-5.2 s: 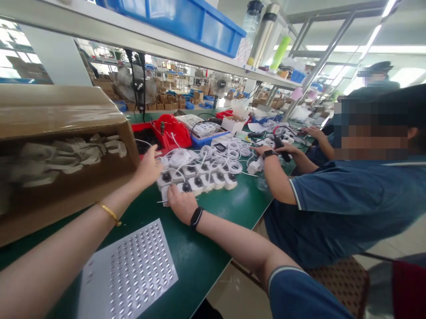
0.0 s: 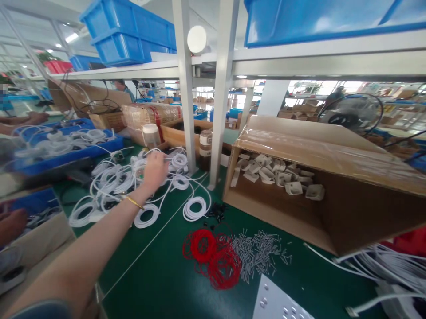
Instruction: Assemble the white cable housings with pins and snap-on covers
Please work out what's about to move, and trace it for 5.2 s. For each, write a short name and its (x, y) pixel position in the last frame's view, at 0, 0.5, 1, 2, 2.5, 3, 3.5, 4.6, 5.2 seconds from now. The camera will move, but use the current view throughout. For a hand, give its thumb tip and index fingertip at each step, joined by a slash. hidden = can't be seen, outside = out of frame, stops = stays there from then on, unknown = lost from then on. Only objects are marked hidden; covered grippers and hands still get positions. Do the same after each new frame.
open white housing with green circuit board and coiled cable: hidden hidden (146, 156) outside outside outside outside hidden hidden
metal tweezers: hidden hidden outside outside outside (246, 225) (220, 215) outside outside
left hand: (172, 166)/(171, 164) (149, 134)/(148, 132) (109, 50)/(58, 17) outside/(172, 291) outside/(205, 310) outside outside/(212, 318) unknown

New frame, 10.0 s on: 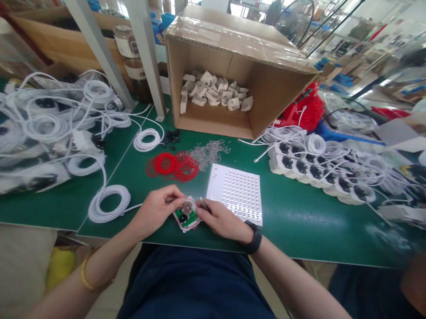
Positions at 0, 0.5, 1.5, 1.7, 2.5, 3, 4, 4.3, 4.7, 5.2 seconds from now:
open white housing with green circuit board and coiled cable: (187, 214) (187, 207) (191, 203) (190, 203) (189, 202) (191, 200) (197, 235) stops
metal tweezers: (205, 206) (209, 204) (211, 144) (169, 137) (192, 213) (182, 215) (230, 212) (244, 211) (240, 212) (239, 213)
thin red rubber sealing ring: (187, 214) (187, 207) (191, 203) (190, 203) hidden hidden hidden hidden hidden hidden
left hand: (186, 200)/(185, 203) (180, 207)/(182, 192) (186, 215)/(181, 188) (185, 215)/(181, 188) (188, 213)/(182, 186) (189, 214)/(186, 188) (195, 253)/(205, 222) (193, 256)/(206, 228) stops
right hand: (195, 208)/(193, 217) (196, 207)/(187, 207) (202, 150)/(200, 155) (177, 142)/(173, 140) (193, 208)/(187, 208) (192, 207)/(190, 206) (243, 187)/(238, 182) (263, 196)/(235, 208) (225, 205)/(225, 208) (224, 207)/(223, 211)

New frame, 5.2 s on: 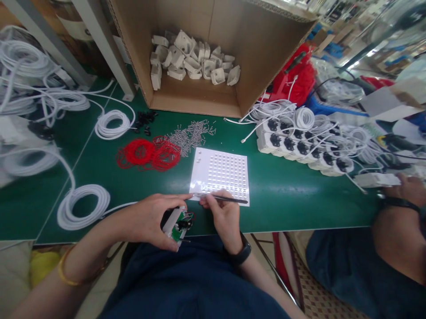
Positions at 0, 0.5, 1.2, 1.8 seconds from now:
open white housing with green circuit board and coiled cable: (178, 226) (177, 210) (171, 195) (170, 195)
metal tweezers: (224, 198) (223, 198) (206, 188) (203, 184)
thin red rubber sealing ring: hidden (177, 210) (171, 195) (170, 195)
left hand: (175, 248)/(186, 219) (178, 233)/(180, 195) (179, 212)/(163, 183) (179, 212)/(164, 184)
right hand: (208, 193)/(208, 198) (207, 194)/(210, 196) (194, 189)/(198, 190) (189, 187)/(192, 188)

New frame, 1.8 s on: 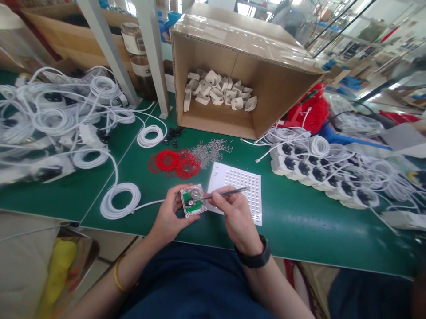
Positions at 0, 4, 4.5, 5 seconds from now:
metal tweezers: (225, 193) (298, 144) (380, 184) (374, 218)
right hand: (213, 194)/(215, 195) (306, 140)/(283, 142) (417, 195)/(395, 188) (405, 223)/(372, 210)

